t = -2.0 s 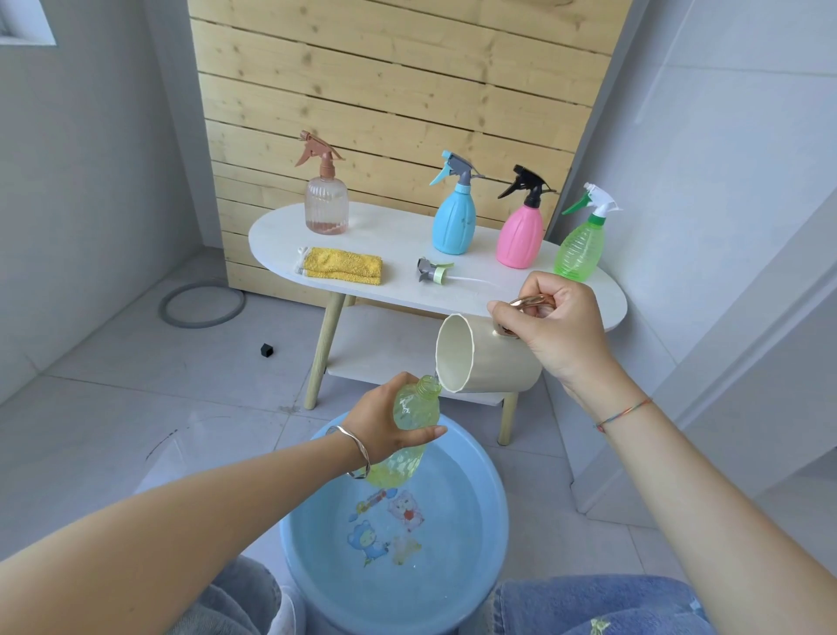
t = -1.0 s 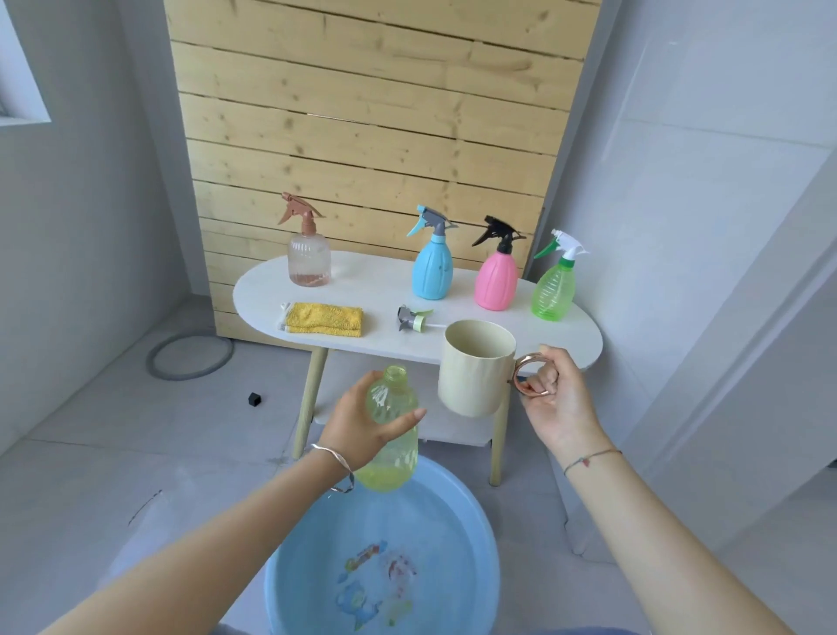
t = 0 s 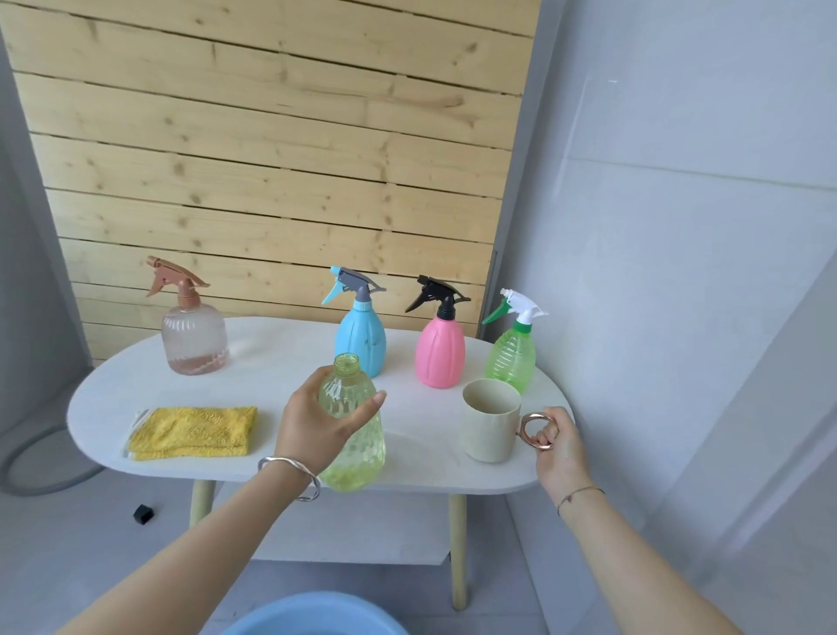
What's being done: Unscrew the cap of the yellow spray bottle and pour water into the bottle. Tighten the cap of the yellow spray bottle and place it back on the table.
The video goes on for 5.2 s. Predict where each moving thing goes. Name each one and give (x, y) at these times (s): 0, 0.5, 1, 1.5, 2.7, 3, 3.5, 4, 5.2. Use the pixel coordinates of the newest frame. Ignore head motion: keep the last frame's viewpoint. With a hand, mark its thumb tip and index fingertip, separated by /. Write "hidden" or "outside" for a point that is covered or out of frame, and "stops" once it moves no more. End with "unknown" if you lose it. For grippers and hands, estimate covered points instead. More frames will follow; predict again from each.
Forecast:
translucent yellow bottle: (351, 426) (338, 421) (280, 402) (290, 413) (339, 407) (339, 410) (337, 412) (323, 411) (323, 414)
gray and pale green spray head: hidden hidden (323, 417) (343, 340) (317, 273) (320, 308) (319, 318) (323, 313) (324, 321)
left hand: (382, 394)/(350, 375) (369, 388)/(338, 370) (315, 367)/(284, 356) (320, 384)/(292, 363) (368, 386)/(337, 360) (369, 385)/(338, 360) (368, 395)/(340, 360) (351, 320)/(351, 314) (348, 324)/(350, 315)
right hand: (541, 413)/(556, 424) (518, 394)/(537, 386) (327, 423)/(338, 414) (363, 353)/(369, 349) (329, 315)/(328, 298) (332, 353)/(329, 331) (332, 363)/(330, 339) (323, 360)/(330, 344) (319, 352)/(328, 345)

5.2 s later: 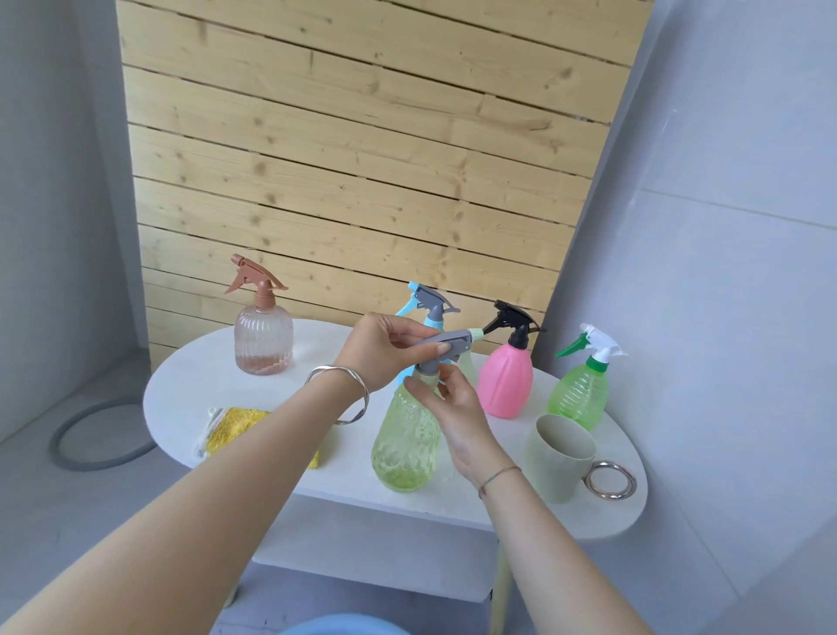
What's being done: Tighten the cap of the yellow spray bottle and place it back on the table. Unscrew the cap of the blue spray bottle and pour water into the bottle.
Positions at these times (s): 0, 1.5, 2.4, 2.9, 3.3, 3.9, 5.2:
translucent yellow bottle: (408, 439) (407, 432) (455, 432) (359, 352) (335, 343) (344, 343) (334, 346)
gray and pale green spray head: (443, 350) (435, 350) (479, 343) (378, 265) (345, 271) (349, 270) (329, 265)
blue ribbed bottle: (418, 363) (418, 363) (418, 363) (418, 363) (418, 363) (418, 363) (442, 424)
gray and blue spray head: (428, 301) (428, 301) (428, 301) (428, 301) (428, 301) (428, 301) (484, 282)
left hand: (444, 348)/(444, 338) (416, 454)/(405, 409) (400, 421)/(404, 411) (294, 354)/(301, 347) (306, 331)/(312, 339) (319, 331)/(324, 338) (479, 470)/(425, 378)
right hand: (408, 373)/(414, 366) (411, 381)/(409, 357) (426, 424)/(475, 393) (334, 356)/(372, 329) (320, 349)/(337, 322) (327, 344)/(346, 319) (449, 329)/(467, 350)

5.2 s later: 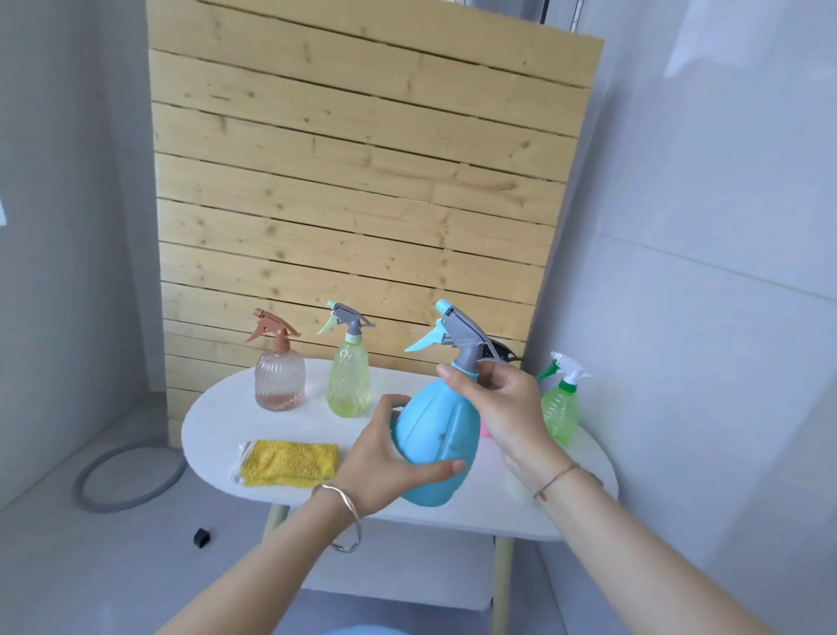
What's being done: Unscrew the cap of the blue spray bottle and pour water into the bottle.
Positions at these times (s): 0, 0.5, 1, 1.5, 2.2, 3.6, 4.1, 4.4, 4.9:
cream mug with metal ring handle: (519, 482) (519, 482) (519, 482) (519, 482) (519, 482) (519, 482) (519, 482) (543, 471) (548, 541)
blue ribbed bottle: (435, 439) (438, 458) (468, 444) (460, 443) (434, 443) (365, 463) (413, 476) (417, 503) (392, 618)
gray and blue spray head: (459, 334) (509, 295) (524, 277) (516, 274) (480, 290) (415, 452) (415, 456) (414, 459) (413, 463)
left hand: (463, 469)/(421, 405) (432, 427)/(460, 428) (453, 384)/(466, 405) (428, 381)/(444, 386) (462, 432)/(435, 402) (379, 460)/(361, 433) (429, 478)/(404, 442) (440, 505)/(408, 467) outside/(387, 562)
right hand: (437, 368)/(450, 382) (479, 346)/(445, 355) (511, 329)/(487, 330) (493, 325)/(473, 333) (474, 326)/(461, 332) (423, 445)/(444, 464) (587, 459)/(588, 475) (601, 481)/(594, 503) (619, 531)/(634, 575)

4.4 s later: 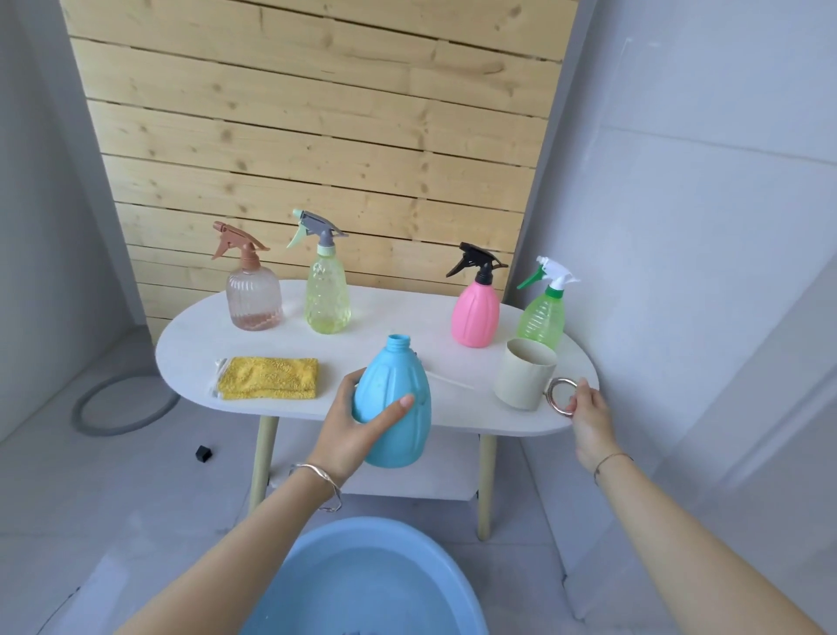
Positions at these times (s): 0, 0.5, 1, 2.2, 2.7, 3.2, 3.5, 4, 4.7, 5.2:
cream mug with metal ring handle: (524, 373) (523, 432) outside outside outside (422, 627) (415, 623) (419, 631) (429, 629) (430, 629)
blue ribbed bottle: (394, 405) (363, 512) outside outside outside outside outside outside outside outside
left hand: (413, 402)/(384, 372) (405, 539)/(358, 456) outside/(282, 590) outside/(277, 594) outside/(263, 591) outside/(320, 619) outside/(326, 627) outside/(339, 622) outside/(342, 624) outside/(345, 627)
right hand: (582, 380)/(573, 400) (594, 418)/(605, 456) (442, 608)/outside outside (425, 621)/outside (464, 582)/(509, 599) (457, 560)/(509, 594) (451, 557)/(501, 589) stops

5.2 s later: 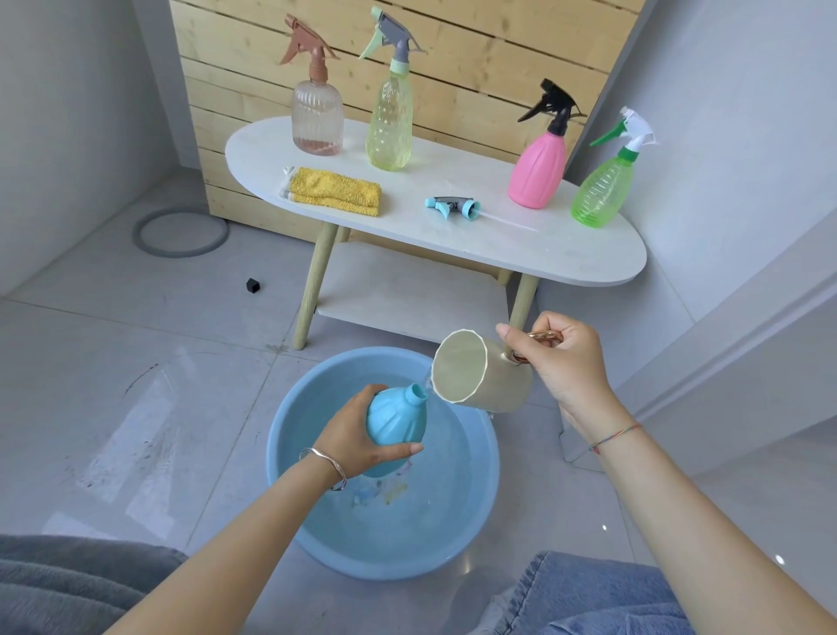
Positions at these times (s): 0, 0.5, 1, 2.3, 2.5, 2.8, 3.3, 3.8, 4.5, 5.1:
cream mug with metal ring handle: (480, 372) (480, 371) (480, 369) (465, 367) (463, 366) (458, 364) (455, 379) (425, 474) (415, 487) (420, 425)
blue ribbed bottle: (396, 424) (400, 425) (402, 426) (401, 429) (400, 430) (400, 428) (375, 417) (353, 411) (343, 409) (336, 394)
left hand: (420, 446)/(393, 393) (427, 447)/(398, 396) (428, 450)/(399, 396) (428, 451)/(400, 398) (427, 451)/(397, 397) (426, 449)/(397, 396) (402, 429)/(371, 387) (377, 420)/(348, 383) (374, 417)/(340, 380) (362, 401)/(332, 364)
right hand: (500, 326)/(544, 349) (491, 326)/(540, 348) (488, 326)/(538, 347) (463, 336)/(510, 347) (461, 338)/(511, 346) (456, 338)/(504, 346) (483, 340)/(508, 363) (417, 444)/(447, 453) (409, 459)/(438, 472) (453, 404)/(469, 422)

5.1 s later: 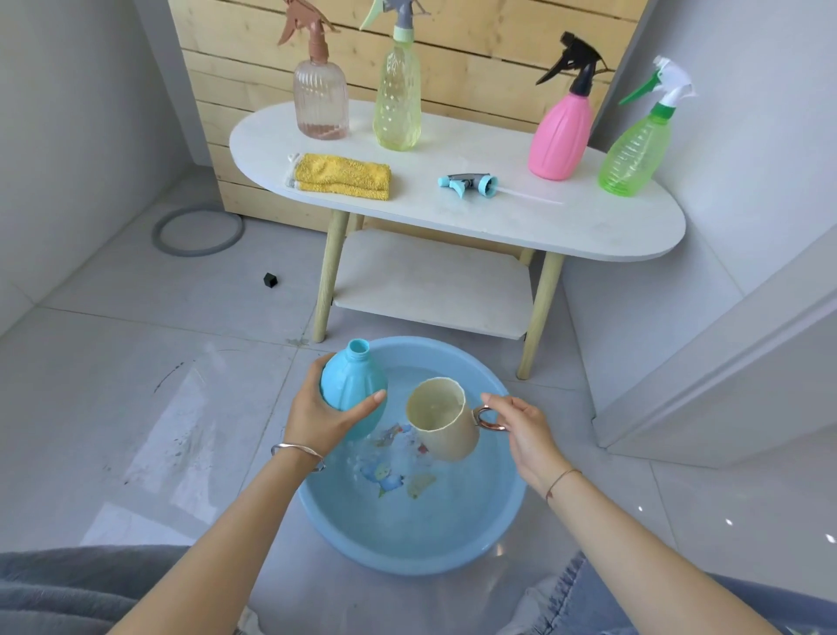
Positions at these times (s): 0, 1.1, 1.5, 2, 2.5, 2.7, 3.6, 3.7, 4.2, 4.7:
cream mug with metal ring handle: (443, 418) (485, 342) (487, 350) (494, 343) (499, 341) (499, 340) (491, 344) (491, 343) (483, 345) (473, 344)
blue ribbed bottle: (354, 389) (407, 397) (407, 399) (409, 404) (410, 407) (411, 408) (415, 413) stops
left hand: (381, 395)/(348, 358) (440, 413)/(401, 359) (441, 414)/(403, 361) (442, 421)/(405, 369) (443, 425)/(405, 372) (442, 427)/(407, 374) (445, 429)/(412, 379) stops
right hand: (477, 395)/(495, 412) (526, 290)/(570, 315) (516, 297)/(566, 319) (519, 289)/(549, 310) (517, 284)/(569, 301) (516, 283)/(566, 301) (494, 293)/(542, 310) (492, 292)/(545, 308) (482, 301)/(540, 309) (471, 311)/(525, 315)

